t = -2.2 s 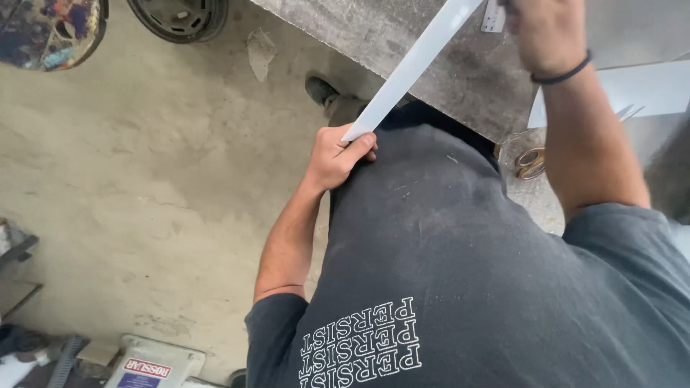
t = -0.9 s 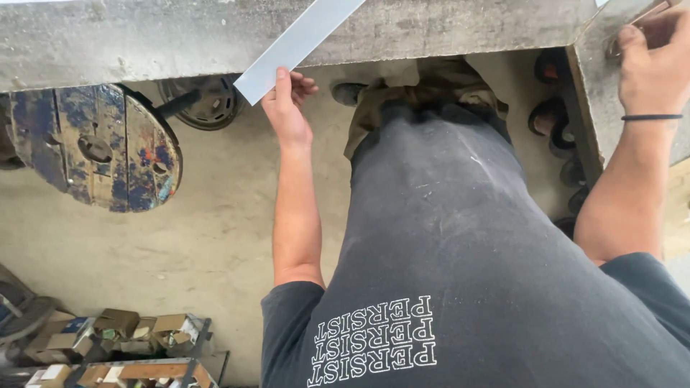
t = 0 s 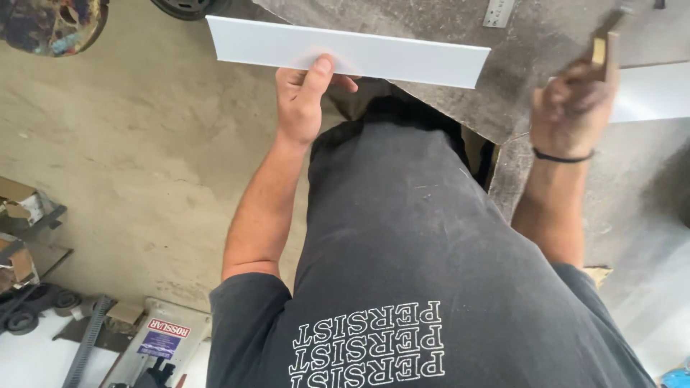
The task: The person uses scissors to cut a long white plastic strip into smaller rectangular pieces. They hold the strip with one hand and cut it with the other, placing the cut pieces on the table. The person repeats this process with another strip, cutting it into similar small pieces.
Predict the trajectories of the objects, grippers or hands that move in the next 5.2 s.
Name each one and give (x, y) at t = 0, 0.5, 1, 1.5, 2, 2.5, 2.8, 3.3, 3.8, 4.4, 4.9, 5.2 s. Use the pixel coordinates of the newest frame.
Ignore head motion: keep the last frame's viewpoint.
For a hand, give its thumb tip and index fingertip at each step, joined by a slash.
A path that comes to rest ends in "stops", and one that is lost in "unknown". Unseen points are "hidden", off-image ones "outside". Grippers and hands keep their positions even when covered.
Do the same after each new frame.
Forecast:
long white plastic strip: (347, 52) (257, 35) outside outside outside outside outside (254, 3) (261, 34) outside outside outside
brass-handled scissors: (606, 45) outside (345, 18) (359, 23) (354, 26) (354, 17) (354, 14) (360, 23) (399, 6) (333, 26) (325, 14) (330, 18)
left hand: (326, 58)/(345, 74) (338, 50)/(342, 62) outside outside/(335, 8) outside/(335, 10) outside/(329, 4) outside/(336, 1) outside/(363, 19) (342, 49)/(349, 71) outside outside/(324, 1) outside/(319, 6)
right hand: (597, 67)/(582, 60) (377, 48)/(398, 44) (331, 111)/(361, 70) (352, 113)/(373, 72) (351, 114)/(374, 75) (350, 109)/(375, 82) (353, 111)/(376, 80) (353, 107)/(377, 100) (365, 63)/(391, 62) (343, 107)/(358, 80) (332, 101)/(356, 77) (336, 104)/(361, 82)

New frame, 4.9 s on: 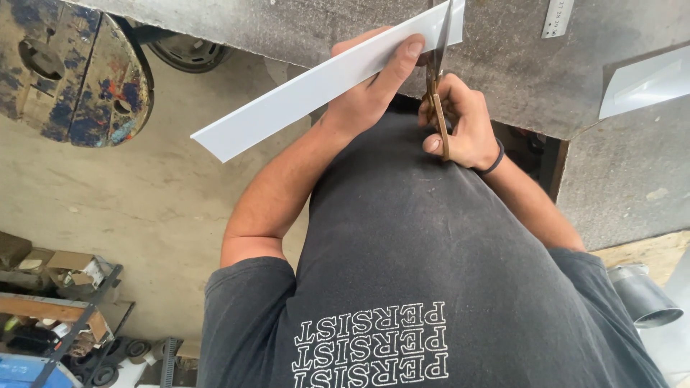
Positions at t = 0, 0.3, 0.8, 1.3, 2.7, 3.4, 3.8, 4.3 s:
long white plastic strip: (329, 81) (332, 77) (337, 81) (338, 75) (338, 56) (343, 64) stops
left hand: (416, 45)/(416, 60) (417, 46)/(415, 66) (419, 48)/(417, 69) (422, 46)/(427, 62) (406, 36)/(421, 33) (414, 43)/(419, 56) (414, 42)/(428, 44) (413, 41)/(427, 43)
right hand: (429, 144)/(433, 111) (431, 145)/(438, 113) (431, 148)/(441, 119) (434, 146)/(445, 120) (439, 143)/(436, 103) (433, 145)/(437, 106) (432, 142)/(439, 106) (433, 145)/(440, 117)

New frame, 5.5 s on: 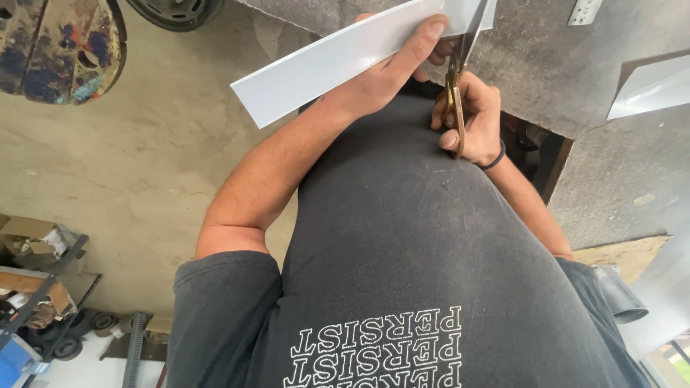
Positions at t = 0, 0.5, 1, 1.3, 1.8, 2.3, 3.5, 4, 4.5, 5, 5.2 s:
long white plastic strip: (359, 48) (356, 54) (355, 53) (351, 50) (349, 58) (362, 52) (368, 43) (371, 46) (376, 45) (369, 39) (360, 34)
brass-handled scissors: (455, 73) (453, 75) (455, 69) (453, 70) (479, 52) (482, 63) (454, 67) (457, 69) (460, 67) (459, 62) (457, 58)
left hand: (438, 26)/(450, 35) (436, 29)/(452, 39) (435, 29)/(454, 33) (433, 25)/(443, 44) (434, 52)/(437, 69) (435, 42)/(437, 50) (450, 16)/(437, 41) (455, 18)/(439, 44) (457, 18)/(452, 36) (453, 16)/(436, 48) (449, 11)/(431, 53)
right hand: (446, 140)/(446, 111) (441, 142)/(445, 114) (440, 139)/(450, 115) (436, 137)/(451, 115) (454, 100)/(463, 85) (465, 118)/(465, 81) (444, 135)/(449, 96) (445, 137)/(452, 105) (444, 136)/(454, 106) (441, 132)/(455, 106) (438, 124)/(453, 104)

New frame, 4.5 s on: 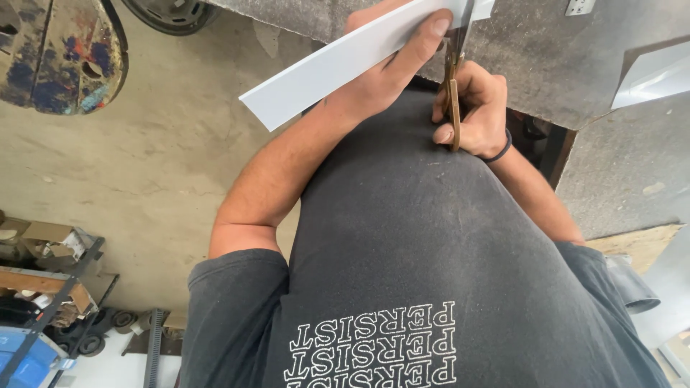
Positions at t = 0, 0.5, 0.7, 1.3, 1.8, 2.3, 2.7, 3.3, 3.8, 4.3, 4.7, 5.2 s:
long white plastic strip: (361, 50) (355, 43) (346, 39) (363, 64) (373, 36) (382, 35) (380, 34) (376, 26) (361, 33) (382, 47) (381, 9) (382, 13)
brass-handled scissors: (453, 65) (451, 59) (450, 54) (498, 49) (450, 65) (452, 60) (453, 60) (453, 49) (453, 38) (493, 38) (452, 52) (449, 50)
left hand: (440, 20)/(438, 37) (436, 18)/(423, 50) (433, 12)/(419, 54) (428, 59)/(424, 76) (442, 14)/(434, 35) (455, 14)/(433, 42) (452, 13)/(426, 43) (449, 8)/(442, 36) (432, 29)/(433, 50) (417, 47)/(416, 70) (431, 3)/(435, 35) (432, 6)/(442, 21)
right hand: (438, 136)/(448, 104) (435, 131)/(450, 103) (432, 123)/(448, 102) (454, 83)/(477, 65) (438, 134)/(446, 92) (439, 132)/(447, 93) (439, 132)/(449, 100) (436, 125)/(448, 96) (437, 99)/(450, 83) (455, 86)/(471, 63) (444, 127)/(447, 85) (436, 124)/(442, 83)

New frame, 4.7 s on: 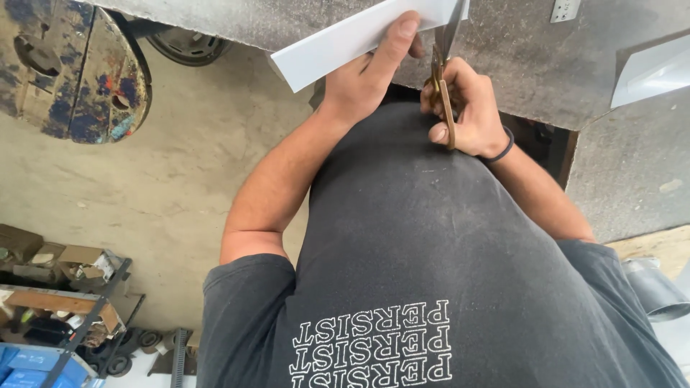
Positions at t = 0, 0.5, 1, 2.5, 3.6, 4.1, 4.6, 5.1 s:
long white plastic strip: (367, 32) (369, 35) (367, 42) (390, 76) (366, 36) (371, 43) (364, 47) (362, 38)
brass-handled scissors: (440, 65) (437, 63) (437, 66) (477, 41) (427, 67) (433, 72) (429, 68) (429, 64)
left hand: (409, 24)/(420, 51) (412, 26)/(425, 38) (408, 32)/(415, 49) (420, 77)/(426, 78) (405, 25)/(398, 55) (407, 30)/(402, 55) (400, 34)/(398, 55) (395, 25)/(398, 54)
right hand: (436, 135)/(439, 95) (428, 132)/(435, 94) (426, 136)/(436, 103) (442, 70)/(469, 62) (421, 133)/(430, 100) (422, 137)/(436, 108) (421, 136)/(432, 108) (420, 130)/(437, 109)

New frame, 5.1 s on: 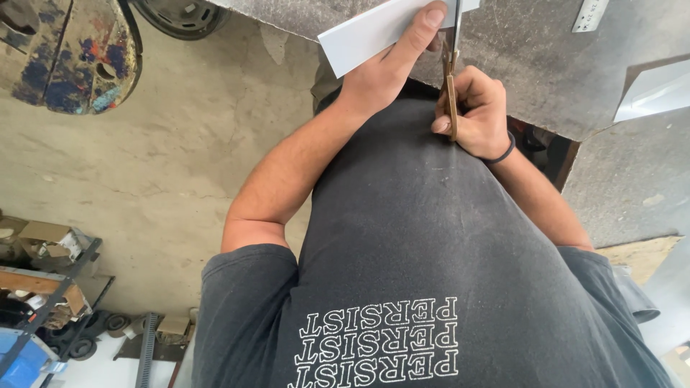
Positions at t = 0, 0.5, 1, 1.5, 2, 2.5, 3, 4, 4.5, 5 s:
long white plastic strip: (392, 23) (408, 82) (418, 23) (427, 33) (428, 31) (434, 27) (424, 31) (423, 76) (433, 13) (440, 15)
brass-handled scissors: (451, 58) (503, 49) (461, 71) (455, 70) (454, 67) (462, 68) (460, 66) (516, 51) (452, 68) (455, 65)
left hand: (433, 12)/(427, 44) (442, 90)/(447, 92) (452, 27)/(451, 35) (464, 31)/(431, 57) (462, 25)/(433, 51) (470, 22)/(434, 50) (462, 29)/(439, 53) (439, 90)/(438, 96) (457, 18)/(441, 39) (463, 17)/(433, 46)
right hand: (435, 126)/(452, 106) (457, 86)/(481, 73) (460, 143)/(450, 103) (446, 142)/(446, 102) (443, 139)/(450, 103) (447, 136)/(455, 108) (442, 135)/(453, 109) (461, 85)/(495, 68) (450, 143)/(451, 97) (446, 136)/(450, 94)

